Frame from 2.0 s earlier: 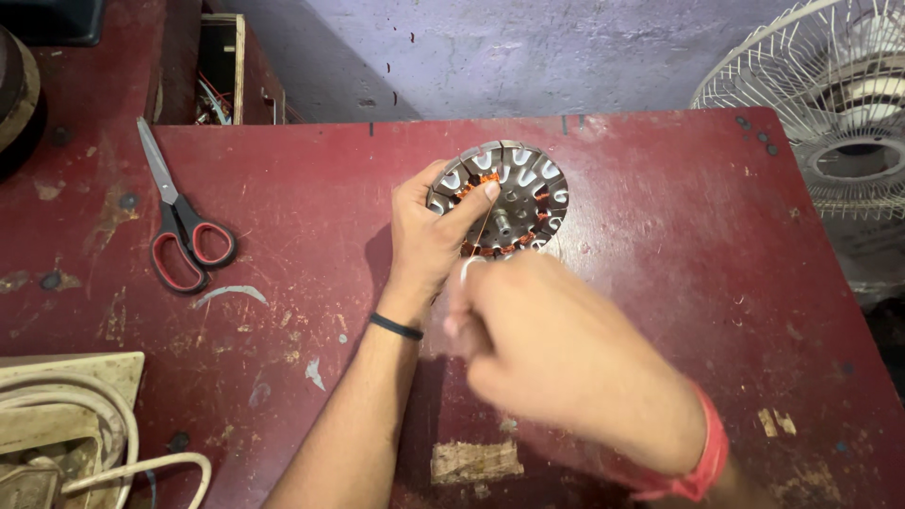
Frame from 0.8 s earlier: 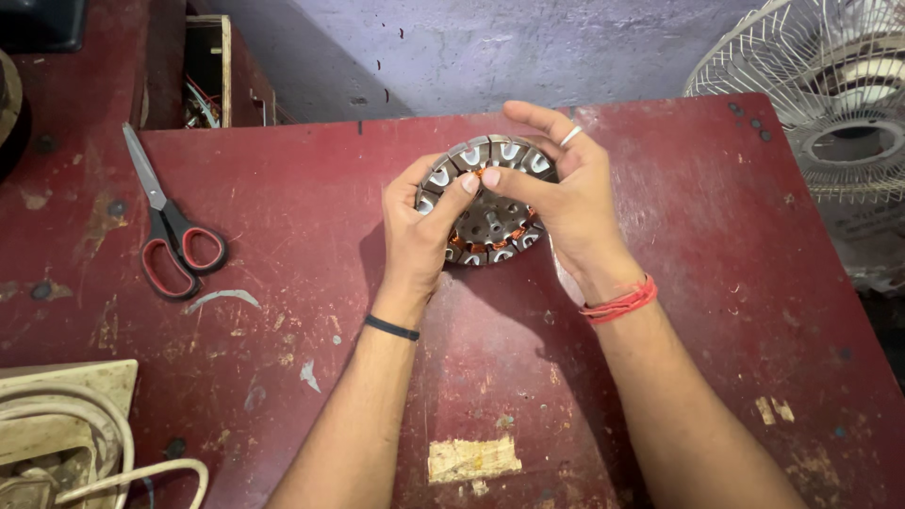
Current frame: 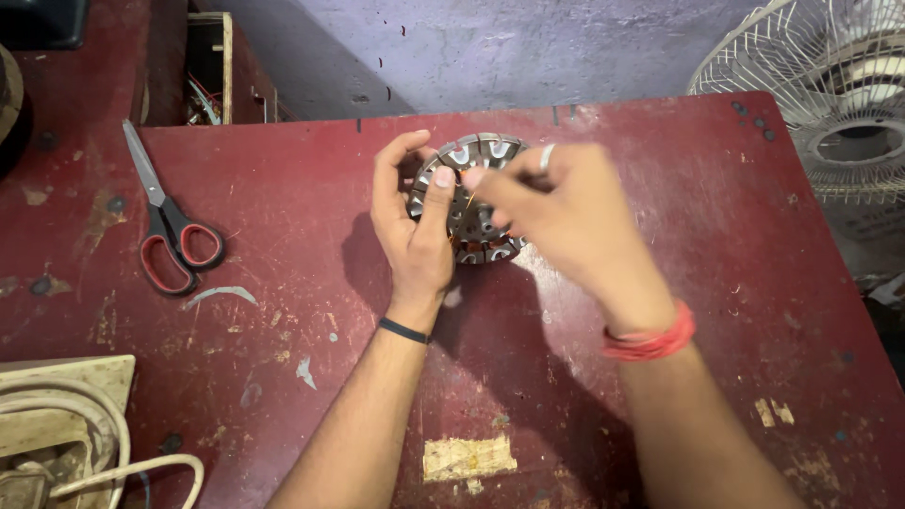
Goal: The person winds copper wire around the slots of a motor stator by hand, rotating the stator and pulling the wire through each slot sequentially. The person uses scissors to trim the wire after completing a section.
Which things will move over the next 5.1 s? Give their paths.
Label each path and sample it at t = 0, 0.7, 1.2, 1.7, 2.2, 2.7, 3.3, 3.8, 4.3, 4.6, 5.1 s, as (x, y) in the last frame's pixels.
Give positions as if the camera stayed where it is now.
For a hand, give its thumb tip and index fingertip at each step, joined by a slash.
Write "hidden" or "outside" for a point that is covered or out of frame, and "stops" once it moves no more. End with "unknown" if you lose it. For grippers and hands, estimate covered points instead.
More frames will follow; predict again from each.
thin copper wire: (467, 209) (528, 241) (528, 308) (507, 306) (513, 308) (521, 307) (530, 309) (537, 304) (493, 248) (469, 236) (459, 261)
left hand: (445, 168)/(429, 141) (449, 185)/(490, 189) (451, 172)/(455, 159) (454, 183)/(477, 141) (448, 181)/(463, 130) (464, 169)/(461, 117) (464, 164)/(459, 139) (465, 168)/(472, 155) (477, 180)/(470, 151) (486, 179)/(467, 141) (481, 179)/(467, 140)
right hand: (486, 177)/(493, 199) (559, 255)/(542, 256) (533, 133)/(545, 117) (500, 146)/(498, 125) (501, 166)/(508, 156) (496, 166)/(492, 152) (503, 164)/(497, 153) (508, 167)/(503, 164) (512, 274)/(497, 266) (488, 345)/(468, 339) (502, 163)/(535, 85)

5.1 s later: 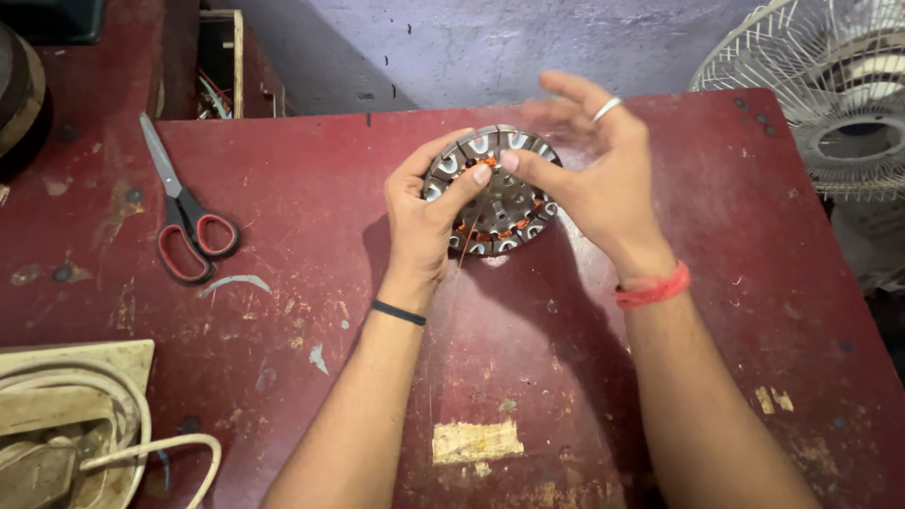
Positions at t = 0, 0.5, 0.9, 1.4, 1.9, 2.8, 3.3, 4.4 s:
thin copper wire: (464, 252) (464, 278) (467, 268) (475, 268) (468, 273) (491, 204) (497, 204) (533, 284)
left hand: (485, 171)/(471, 134) (496, 173)/(473, 143) (493, 170)/(469, 128) (502, 170)/(467, 143) (470, 168)/(477, 159) (473, 167)/(461, 138) (470, 181)/(511, 161) (472, 176)/(493, 133)
right hand: (506, 154)/(538, 78) (515, 168)/(524, 151) (552, 156)/(534, 151) (565, 149)/(543, 160) (504, 169)/(510, 116) (550, 124)/(565, 129) (498, 200)/(511, 203) (519, 128)/(519, 114)

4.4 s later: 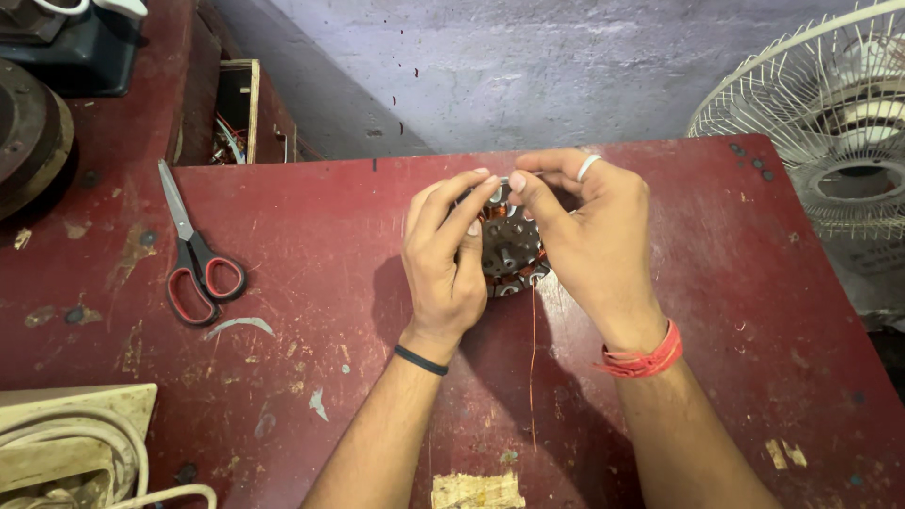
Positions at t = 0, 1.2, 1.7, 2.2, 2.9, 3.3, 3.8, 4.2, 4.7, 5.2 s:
thin copper wire: (534, 332) (522, 327) (521, 337) (537, 364) (479, 279) (472, 311) (489, 278) (493, 299) (493, 302) (481, 321)
left hand: (474, 223)/(494, 183) (481, 222)/(477, 177) (468, 207)/(475, 193) (477, 211)/(486, 218) (502, 223)/(493, 216) (483, 217)/(487, 198) (492, 216)/(490, 208) (491, 214)/(491, 200) (494, 216)/(491, 205) (471, 212)/(470, 168)
right hand: (519, 178)/(520, 164) (519, 196)/(520, 186) (517, 215)/(517, 206) (531, 271)/(528, 267) (440, 413)/(463, 420) (525, 190)/(542, 124) (506, 218)/(513, 154) (504, 216)/(525, 162) (509, 213)/(529, 163) (512, 235)/(525, 229)

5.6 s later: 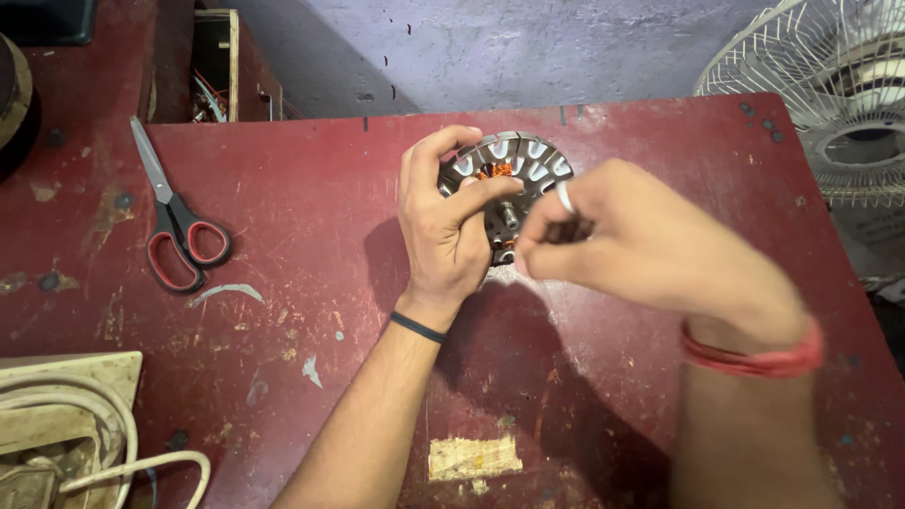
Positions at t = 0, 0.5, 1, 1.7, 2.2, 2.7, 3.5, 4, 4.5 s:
thin copper wire: (520, 247) (519, 290) (516, 289) (523, 287) (544, 244) (511, 256) (488, 248) (489, 245) (477, 283)
left hand: (476, 195)/(514, 180) (475, 175)/(482, 146) (480, 177)/(492, 133) (466, 173)/(487, 152) (499, 181)/(498, 176) (510, 186)/(496, 174) (509, 188)/(493, 185) (493, 177)/(493, 158) (492, 182)/(495, 172)
right hand: (539, 260)/(533, 265) (515, 138)/(528, 132) (516, 169)/(519, 139) (521, 163)/(525, 156) (565, 227)/(553, 226) (543, 287)/(516, 277) (378, 504)/outside (525, 170)/(534, 102) (512, 177)/(532, 111)

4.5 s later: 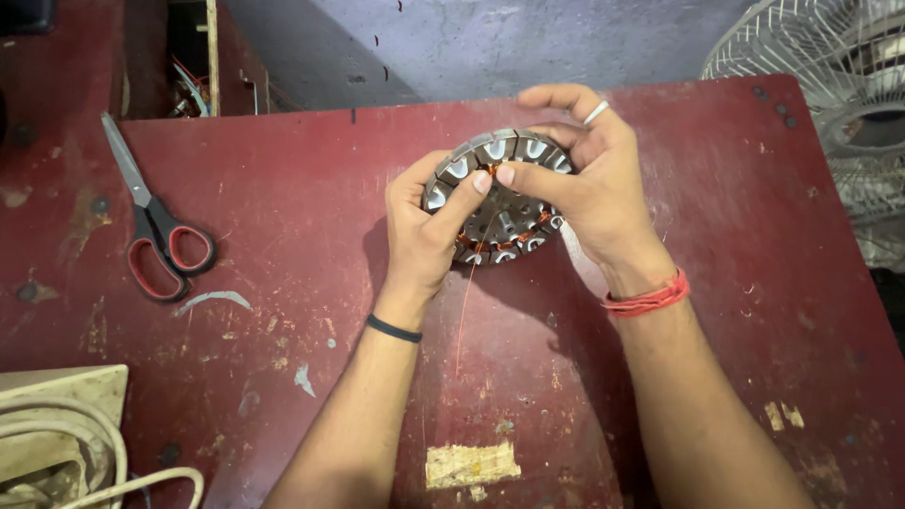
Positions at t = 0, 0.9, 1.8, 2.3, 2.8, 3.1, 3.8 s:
round metal motor stator: (498, 195) (496, 192) (494, 280) (479, 281) (496, 302) (499, 303) (481, 313)
thin copper wire: (468, 283) (473, 254) (469, 300) (466, 305) (476, 303) (480, 367) (534, 401)
left hand: (482, 178)/(486, 167) (480, 158)/(478, 147) (480, 240)/(465, 261) (451, 248)/(456, 235) (431, 285)/(437, 221) (472, 320)/(517, 287) (466, 305)/(476, 253)
right hand: (503, 173)/(523, 103) (498, 162)/(533, 107) (498, 249)/(555, 201) (512, 246)/(560, 216) (477, 289)/(494, 287) (489, 380)/(483, 376) (493, 220)/(492, 210)

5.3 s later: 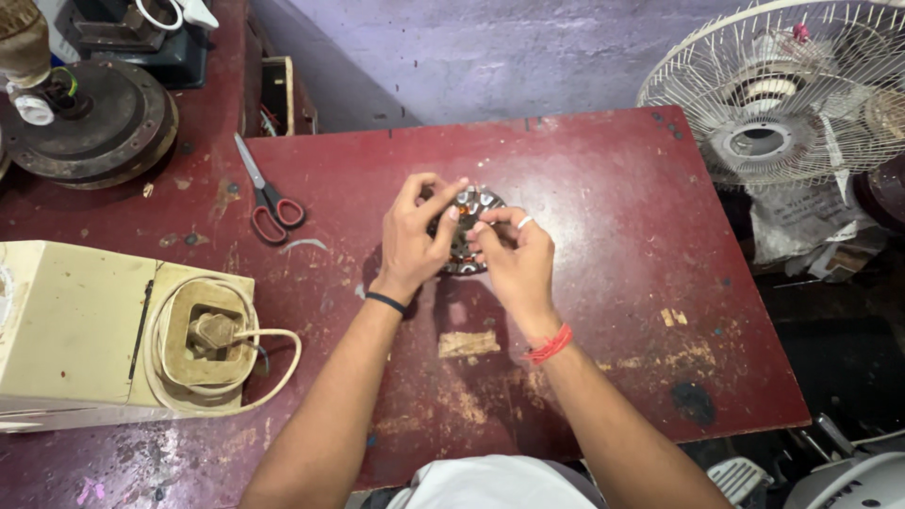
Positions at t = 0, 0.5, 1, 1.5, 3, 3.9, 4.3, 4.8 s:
thin copper wire: (474, 233) (469, 229) (474, 229) (484, 249) (448, 310) (451, 256) (458, 244) (456, 244)
left hand: (453, 211)/(462, 181) (442, 198)/(459, 192) (462, 209)/(460, 201) (455, 207)/(458, 200) (459, 212)/(451, 188) (443, 210)/(442, 194) (446, 209)/(446, 199) (373, 206)/(374, 187)
right hand: (477, 227)/(480, 218) (471, 230)/(472, 220) (483, 236)/(476, 235) (499, 266)/(490, 262) (452, 412)/(434, 396) (466, 204)/(479, 164) (466, 205)/(482, 165) (506, 208)/(514, 173)

